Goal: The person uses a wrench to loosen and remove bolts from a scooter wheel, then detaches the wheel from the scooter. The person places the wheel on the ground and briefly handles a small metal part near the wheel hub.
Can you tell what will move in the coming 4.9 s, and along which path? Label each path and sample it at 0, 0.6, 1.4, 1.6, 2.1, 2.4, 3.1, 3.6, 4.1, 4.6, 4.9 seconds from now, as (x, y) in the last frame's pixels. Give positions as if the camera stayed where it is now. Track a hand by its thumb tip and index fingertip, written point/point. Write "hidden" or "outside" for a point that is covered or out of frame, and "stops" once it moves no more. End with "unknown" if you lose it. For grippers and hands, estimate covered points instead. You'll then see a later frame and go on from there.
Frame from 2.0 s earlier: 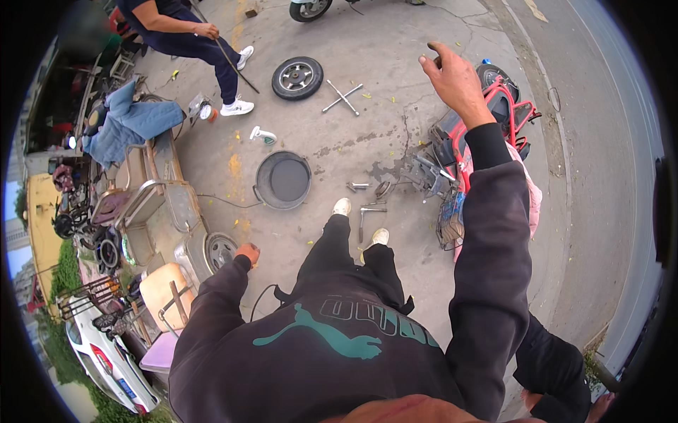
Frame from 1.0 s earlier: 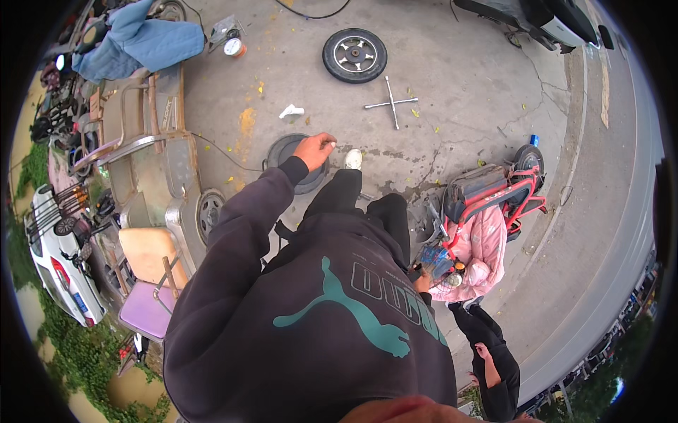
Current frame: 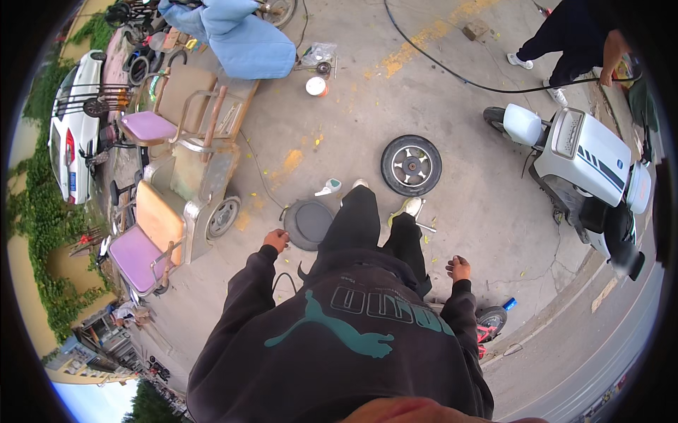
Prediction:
left hand: (286, 234)/(287, 236) (281, 196)/(279, 196) (363, 34)/(362, 35) (307, 83)/(307, 89) (326, 29)/(324, 36) outside (322, 8)/(321, 13) outside outside outside outside
right hand: (452, 255)/(451, 254) (453, 191)/(454, 193) (487, 106)/(486, 111) (470, 32)/(468, 38) (488, 41)/(488, 48) (467, 13)/(468, 20) outside outside outside outside outside

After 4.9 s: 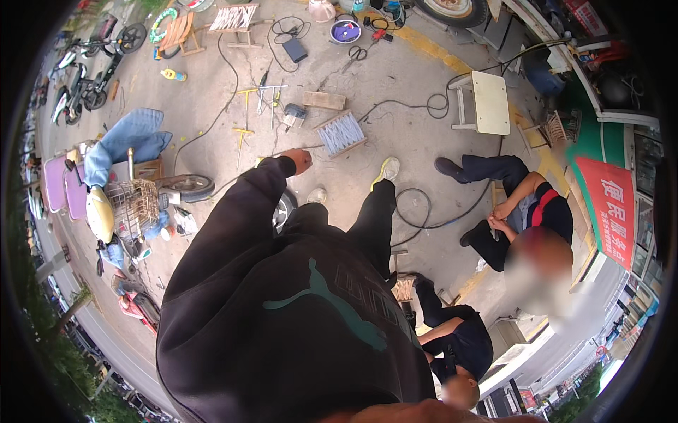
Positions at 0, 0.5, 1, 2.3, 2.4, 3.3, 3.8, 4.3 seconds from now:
purple cloth: (345, 31) (345, 31) (345, 31) (337, 41) (338, 40) (342, 38) (333, 38) (338, 25)
left hand: (310, 168)/(307, 166) (294, 180)/(292, 187) (325, 128)/(325, 136) (394, 29)/(391, 31) stops
right hand: (386, 296)/(383, 298) (484, 182)/(480, 184) (469, 75)/(470, 80) (342, 38)/(337, 39) (342, 37)/(337, 38) (349, 35)/(345, 37) (335, 34)/(330, 37) (341, 36)/(338, 38)

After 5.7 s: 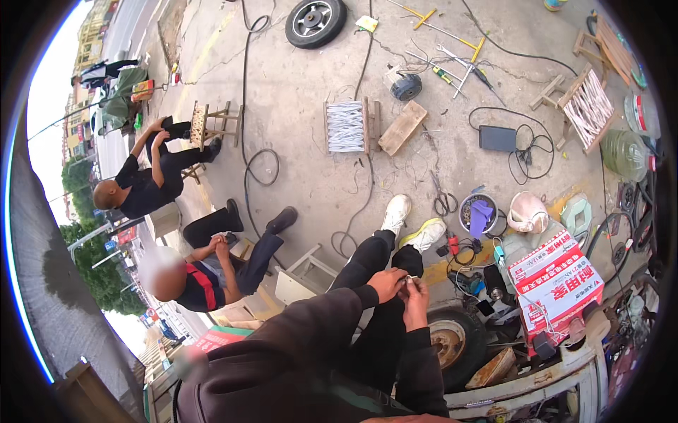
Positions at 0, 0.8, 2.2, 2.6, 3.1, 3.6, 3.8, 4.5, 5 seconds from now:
black scooter wheel with silver spokes: (316, 20) (316, 20) (316, 20) (315, 21) (334, 37) (345, 30) (344, 27) (298, 27) (298, 28)
small metal wrench: (410, 279) (318, 281) (302, 52) (368, 11) (374, 20) (387, 17) (369, 18) (307, 30) (303, 32)
left hand: (401, 283)/(405, 274) (311, 281)/(316, 279) (259, 77)/(261, 80) (286, 31)/(290, 39) (295, 35)/(296, 38) (303, 30)/(303, 38) (311, 37)/(309, 43) (290, 42)/(289, 39) (295, 42)/(296, 41)
right hand: (410, 280)/(409, 279) (323, 271)/(324, 273) (299, 52)/(302, 54) (363, 10)/(369, 15) (371, 17)/(377, 22) (380, 16)/(380, 20) (365, 19)/(365, 23) (306, 29)/(309, 27) (305, 30)/(305, 33)

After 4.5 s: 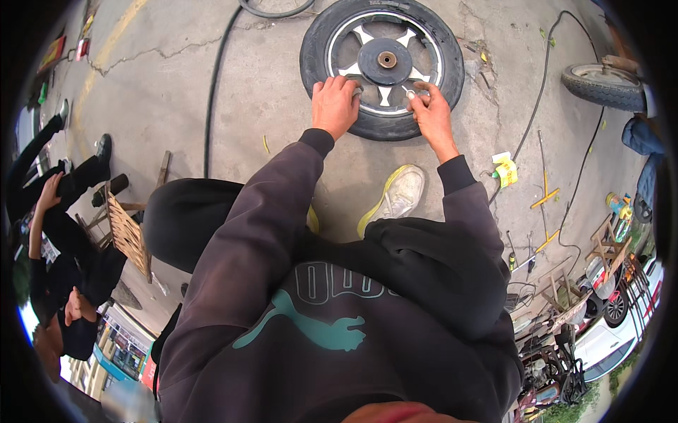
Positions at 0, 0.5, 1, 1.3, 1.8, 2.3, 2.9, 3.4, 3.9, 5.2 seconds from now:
black scooter wheel with silver spokes: (383, 61) (382, 62) (400, 89) (399, 90) (400, 91) (399, 86) (398, 89) (400, 89) stops
small metal wrench: (410, 94) (399, 93) (417, 122) (409, 129) (409, 129) (410, 125) hidden hidden (412, 121) hidden
left hand: (355, 94)/(356, 82) (364, 97)/(365, 93) (395, 128)/(399, 122) (394, 126)/(401, 122) (399, 127)/(401, 122) (403, 126)/(405, 121) (401, 126)/(401, 121) (404, 127)/(404, 122) (406, 126)/(406, 121) (407, 129)/(407, 127)
right hand: (413, 95)/(415, 89) (409, 95)/(400, 95) (423, 125)/(423, 124) (413, 131)/(417, 132) (413, 131)/(419, 134) (414, 130)/(419, 131) (410, 123)/(413, 124) (406, 119)/(416, 122) (409, 116)/(408, 130) (409, 130)/(420, 129)

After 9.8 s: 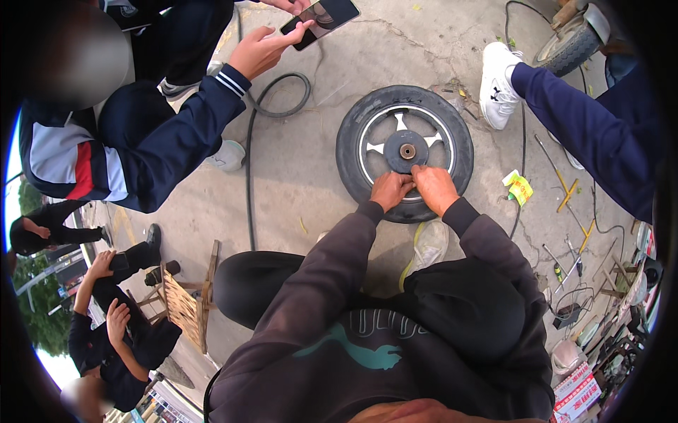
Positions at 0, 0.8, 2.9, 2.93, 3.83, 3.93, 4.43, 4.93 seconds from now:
left hand: (414, 185)/(413, 181) (415, 181)/(414, 180) (423, 145)/(424, 119) (417, 152)/(418, 126) (411, 209)/(415, 183) (422, 260)/(435, 227) (292, 389)/(277, 380) (301, 408)/(306, 407)
right hand: (420, 180)/(420, 175) (419, 175)/(423, 175) (496, 240)/(499, 238) (496, 240)/(499, 238) (496, 191)/(498, 183) (488, 181)/(489, 173) (469, 184)/(467, 177) (461, 175)/(460, 170)

